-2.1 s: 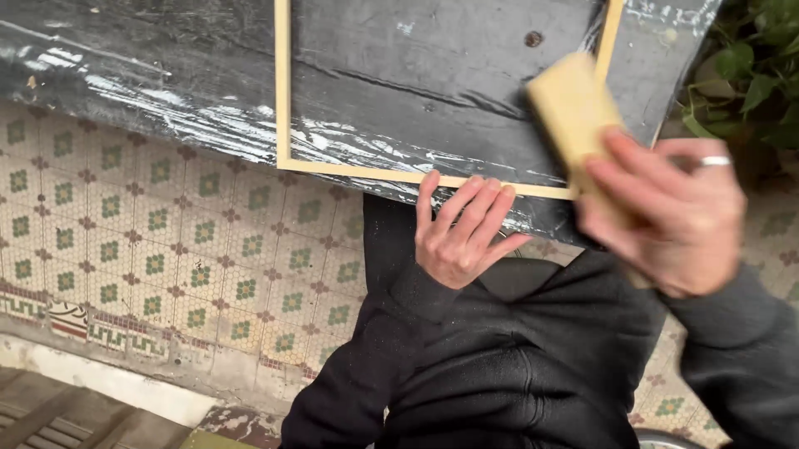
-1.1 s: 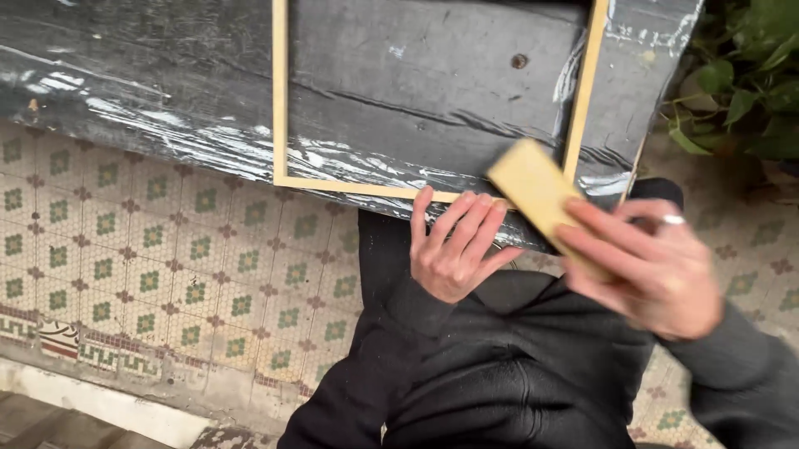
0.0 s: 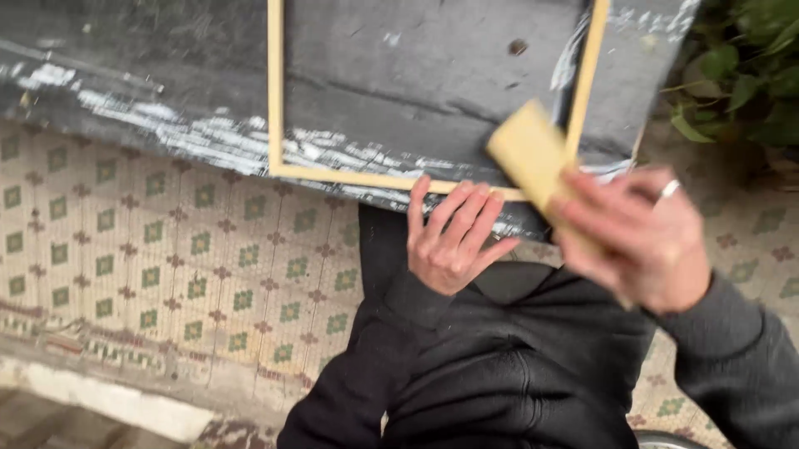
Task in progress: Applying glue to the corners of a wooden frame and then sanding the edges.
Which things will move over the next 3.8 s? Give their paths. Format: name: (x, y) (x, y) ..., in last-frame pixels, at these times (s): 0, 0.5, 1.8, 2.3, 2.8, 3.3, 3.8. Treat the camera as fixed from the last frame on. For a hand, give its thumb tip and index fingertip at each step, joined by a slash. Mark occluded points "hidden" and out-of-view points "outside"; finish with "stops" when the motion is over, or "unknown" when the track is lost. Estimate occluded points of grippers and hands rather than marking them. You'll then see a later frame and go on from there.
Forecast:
yellow sanding block: (569, 201) (602, 170) (559, 214) (574, 175) (609, 187) (575, 209) (566, 181)
right hand: (585, 235)/(582, 198) (584, 230)/(585, 191) (563, 235)/(569, 196) (567, 228)/(569, 183) (580, 228)/(579, 185) (582, 231)/(580, 191) (575, 225)/(572, 188)

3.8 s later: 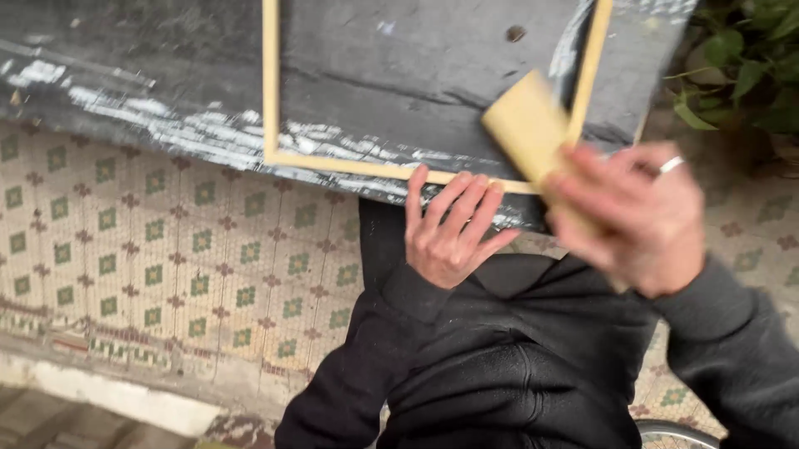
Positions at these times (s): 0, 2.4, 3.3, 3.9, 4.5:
rectangular light wooden frame: (429, 66) (417, 53) (412, 58) (429, 63) (449, 58)
yellow sanding block: (564, 177) hidden (671, 273) (711, 252) (614, 169)
left hand: (514, 225)/(495, 187) (526, 228)/(521, 190) (543, 242)/(534, 182) (539, 163)/(541, 107) (476, 214)/(487, 176)

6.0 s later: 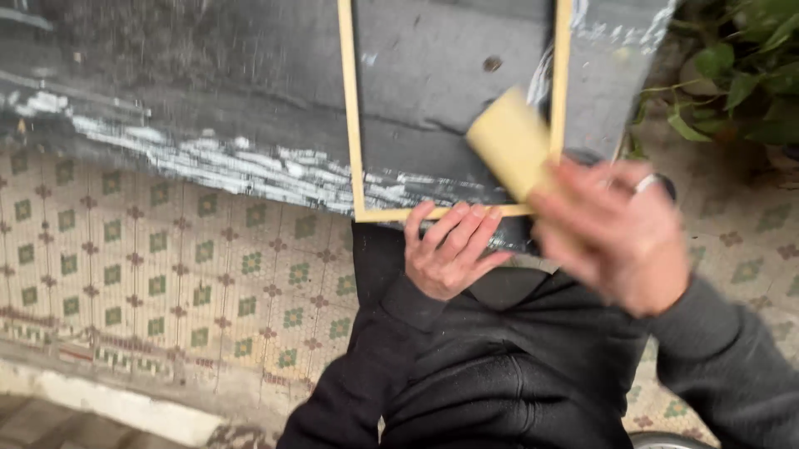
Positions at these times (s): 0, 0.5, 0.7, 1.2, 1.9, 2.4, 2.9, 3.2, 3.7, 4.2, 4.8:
yellow sanding block: (549, 185) (588, 184) (595, 222) (549, 227) (598, 192) (585, 232) (536, 219) (534, 220) (570, 180) (604, 216) (608, 210)
left hand: (513, 251)/(500, 217) (510, 249)/(495, 215) (510, 248)/(495, 213) (512, 250)/(496, 215) (512, 254)/(495, 222) (511, 249)/(495, 217) (509, 249)/(493, 217) (510, 249)/(493, 217) (512, 251)/(494, 222) (513, 250)/(488, 230) (509, 251)/(484, 232)
right hand: (566, 244)/(554, 202) (570, 238)/(558, 198) (582, 243)/(574, 207) (574, 252)/(566, 215) (580, 242)/(569, 206) (588, 249)/(578, 211) (569, 252)/(561, 217) (564, 252)/(555, 216) (564, 235)/(559, 200) (587, 246)/(578, 211) (586, 243)/(579, 210)

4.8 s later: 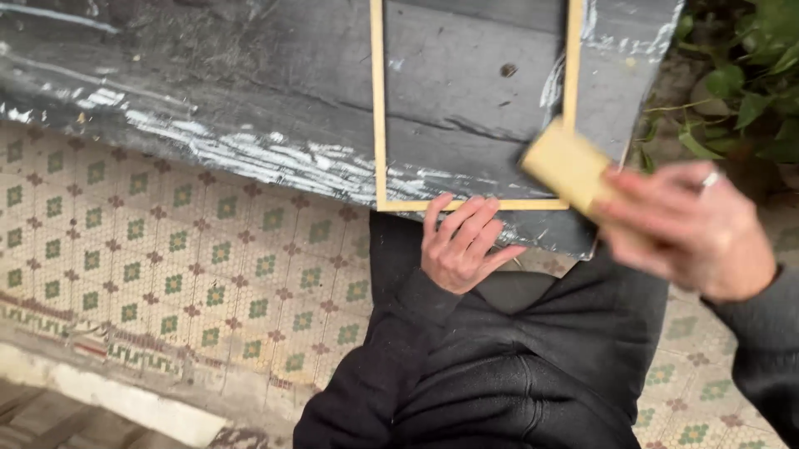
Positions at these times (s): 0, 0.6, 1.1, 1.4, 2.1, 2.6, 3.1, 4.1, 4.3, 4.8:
rectangular light wooden frame: (474, 74) (474, 72) (467, 73) (467, 73) (473, 68) (466, 74) (464, 73) (464, 73) (457, 78) (465, 74)
yellow sanding block: (612, 200) (609, 183) (568, 222) (569, 224) (617, 175) (572, 226) (569, 172) (592, 215) (544, 209) (583, 183)
right hand: (591, 233)/(583, 200) (585, 229)/(580, 193) (580, 246)/(573, 207) (582, 247)/(576, 210) (587, 225)/(583, 188) (588, 249)/(577, 212) (572, 233)/(567, 199) (598, 246)/(589, 209) (566, 247)/(556, 209) (576, 235)/(566, 199)

